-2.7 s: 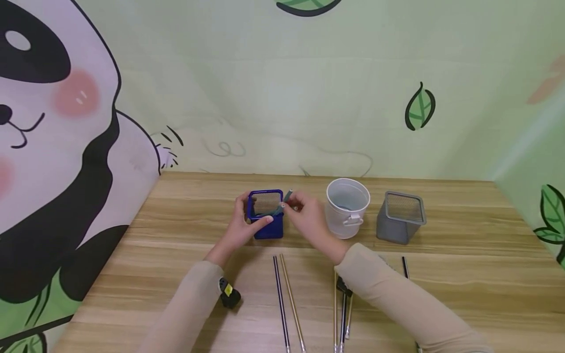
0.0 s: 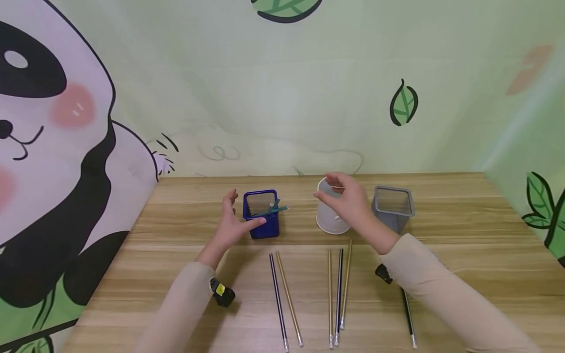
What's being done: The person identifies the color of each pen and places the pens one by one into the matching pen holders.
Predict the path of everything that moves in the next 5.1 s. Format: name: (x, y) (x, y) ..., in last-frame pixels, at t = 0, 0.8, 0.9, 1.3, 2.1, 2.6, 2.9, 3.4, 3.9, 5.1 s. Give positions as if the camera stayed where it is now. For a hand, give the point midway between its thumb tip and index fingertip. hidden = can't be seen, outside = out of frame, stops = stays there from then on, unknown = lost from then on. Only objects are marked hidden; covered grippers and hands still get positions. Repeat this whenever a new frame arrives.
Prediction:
dark navy pencil: (279, 302) (279, 302) (279, 302) (279, 302) (279, 302) (279, 300) (276, 300) (273, 299) (270, 300) (263, 287)
left hand: (249, 201) (243, 231) (248, 237) (263, 256) (277, 277) (278, 275) (275, 276) (272, 278) (271, 279) (267, 266)
right hand: (315, 184) (362, 180) (367, 180) (380, 182) (385, 195) stops

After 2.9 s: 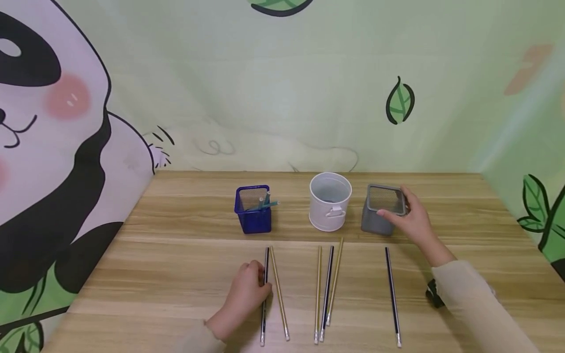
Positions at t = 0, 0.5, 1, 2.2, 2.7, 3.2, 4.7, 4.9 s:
dark navy pencil: (265, 295) (263, 295) (259, 295) (253, 282) (261, 281) (269, 271) (292, 241) (297, 237)
left hand: (265, 271) (262, 273) (261, 274) (257, 262) (264, 262) (270, 257) (293, 236) (297, 232)

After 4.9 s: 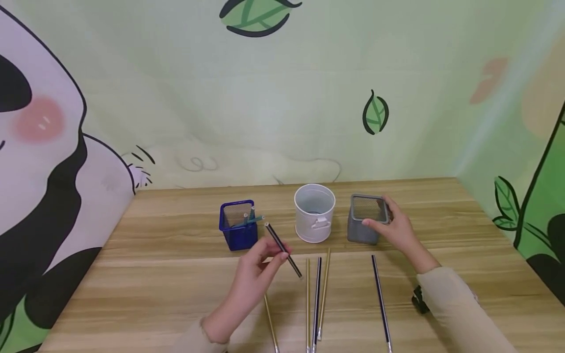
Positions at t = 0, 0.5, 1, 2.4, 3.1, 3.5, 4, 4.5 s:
dark navy pencil: (283, 250) (300, 238) (320, 220) (359, 196) (356, 203) (355, 208) (354, 210) (354, 213)
left hand: (284, 244) (300, 234) (318, 220) (353, 193) (351, 202) (349, 206) stops

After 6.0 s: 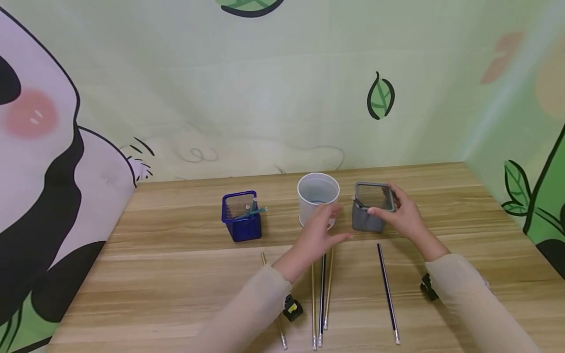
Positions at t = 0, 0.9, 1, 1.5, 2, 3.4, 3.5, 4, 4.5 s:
dark navy pencil: (322, 297) (322, 297) (322, 297) (324, 298) (319, 299) (309, 299) (309, 298) (307, 291) (306, 275)
left hand: (339, 218) (321, 250) (320, 252) (318, 259) (314, 260) (314, 262) (313, 262) (311, 255) (309, 242)

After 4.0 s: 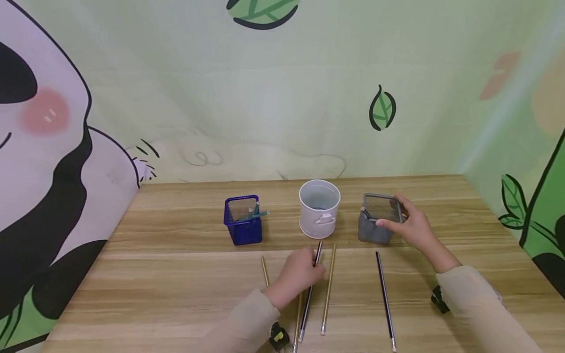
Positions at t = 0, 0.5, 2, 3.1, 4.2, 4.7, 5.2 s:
dark navy pencil: (311, 290) (313, 272) (350, 236) (358, 215) (364, 216) (367, 217) (369, 217)
left hand: (312, 260) (310, 246) (339, 230) (347, 215) (354, 213) stops

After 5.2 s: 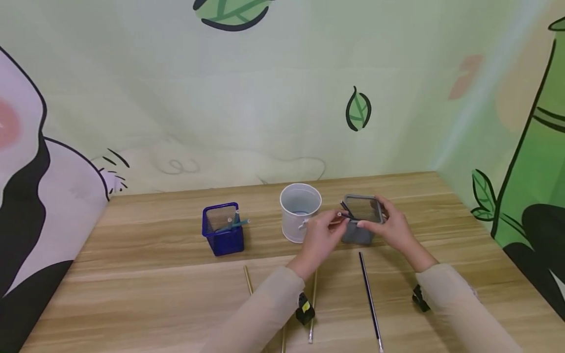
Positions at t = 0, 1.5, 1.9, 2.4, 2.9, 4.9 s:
left hand: (339, 215) (331, 219) (340, 229) (354, 249) (362, 270) (358, 288)

